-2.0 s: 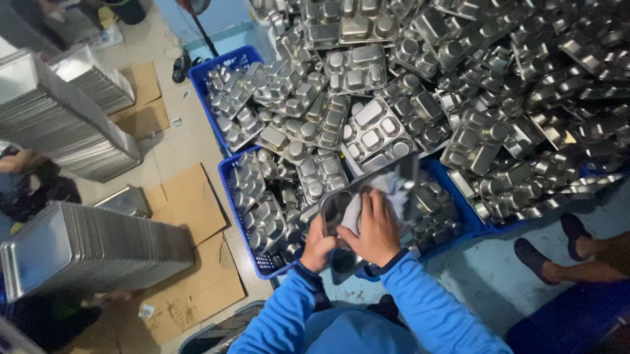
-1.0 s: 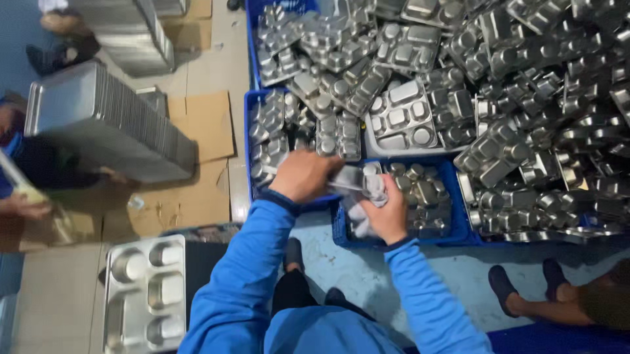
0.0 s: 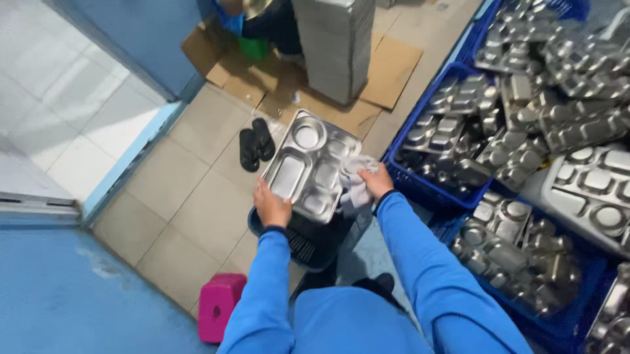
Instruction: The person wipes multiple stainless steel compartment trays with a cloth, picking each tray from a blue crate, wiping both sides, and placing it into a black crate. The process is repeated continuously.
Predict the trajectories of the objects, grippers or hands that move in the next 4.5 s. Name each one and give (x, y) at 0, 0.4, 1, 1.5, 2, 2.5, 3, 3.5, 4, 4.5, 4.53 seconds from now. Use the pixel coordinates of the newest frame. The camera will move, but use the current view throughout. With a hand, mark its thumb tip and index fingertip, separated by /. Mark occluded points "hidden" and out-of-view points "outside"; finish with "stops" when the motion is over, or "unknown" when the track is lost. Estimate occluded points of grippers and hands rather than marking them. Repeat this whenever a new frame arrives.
light grey cloth: (356, 181) (400, 219) (513, 278) (539, 273) (511, 287) (566, 272) outside outside outside outside outside
steel compartment tray: (312, 165) (289, 165) (289, 165) (289, 165) hidden hidden hidden hidden hidden hidden hidden
steel compartment tray: hidden hidden (499, 251) (499, 251) (489, 264) (585, 256) outside outside outside outside outside
left hand: (289, 201)/(264, 182) (360, 206)/(352, 191) (509, 248)/(509, 262) (521, 293)/(526, 289) (484, 250)/(482, 243) (571, 266)/(587, 252) outside outside outside outside outside
right hand: (362, 173)/(365, 165) (405, 218)/(412, 206) (532, 275)/(553, 280) (519, 287)/(509, 279) (515, 292)/(502, 283) (573, 278)/(561, 266) outside outside outside outside outside

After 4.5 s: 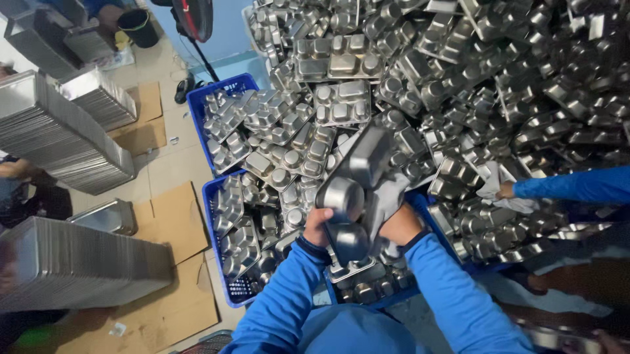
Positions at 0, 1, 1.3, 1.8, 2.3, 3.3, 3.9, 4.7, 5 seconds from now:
light grey cloth: (389, 204) (399, 195) (406, 185) (377, 192) (408, 215) (370, 228) (408, 264) (351, 220) (397, 187)
steel compartment tray: (356, 192) (344, 211) (343, 219) (346, 208) (326, 216) (375, 161) (345, 193) (350, 163) (359, 184)
left hand: (329, 211)/(345, 188) (291, 234)/(316, 204) (288, 245)/(316, 212) (340, 270)/(347, 207) (258, 243)/(289, 206) (305, 214)/(294, 177) (314, 196)/(318, 185) (305, 199)/(314, 183) (311, 218)/(318, 192)
right hand: (369, 217)/(369, 192) (386, 189)/(386, 171) (403, 191)/(401, 166) (364, 222)/(368, 192) (399, 177)/(388, 179) (388, 195)/(388, 189) (388, 253)/(397, 225) (366, 218)/(365, 198) (382, 200)/(396, 179)

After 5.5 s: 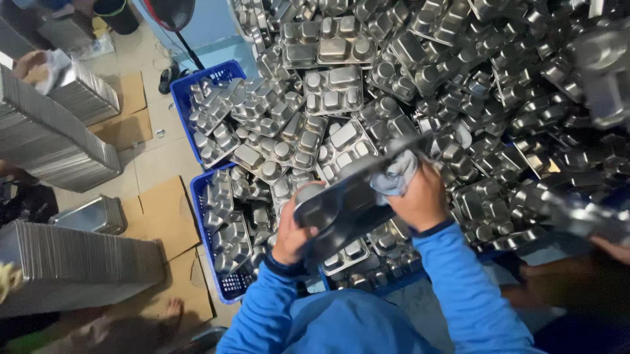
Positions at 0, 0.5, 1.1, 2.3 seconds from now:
light grey cloth: (396, 175) (377, 240) (351, 260) outside
steel compartment tray: (356, 197) (370, 208) (321, 227) outside
left hand: (309, 232)/(317, 192) (341, 255)/(333, 208) (348, 278)/(304, 232) outside
right hand: (385, 183)/(399, 166) (365, 251)/(376, 224) (353, 268)/(326, 242) outside

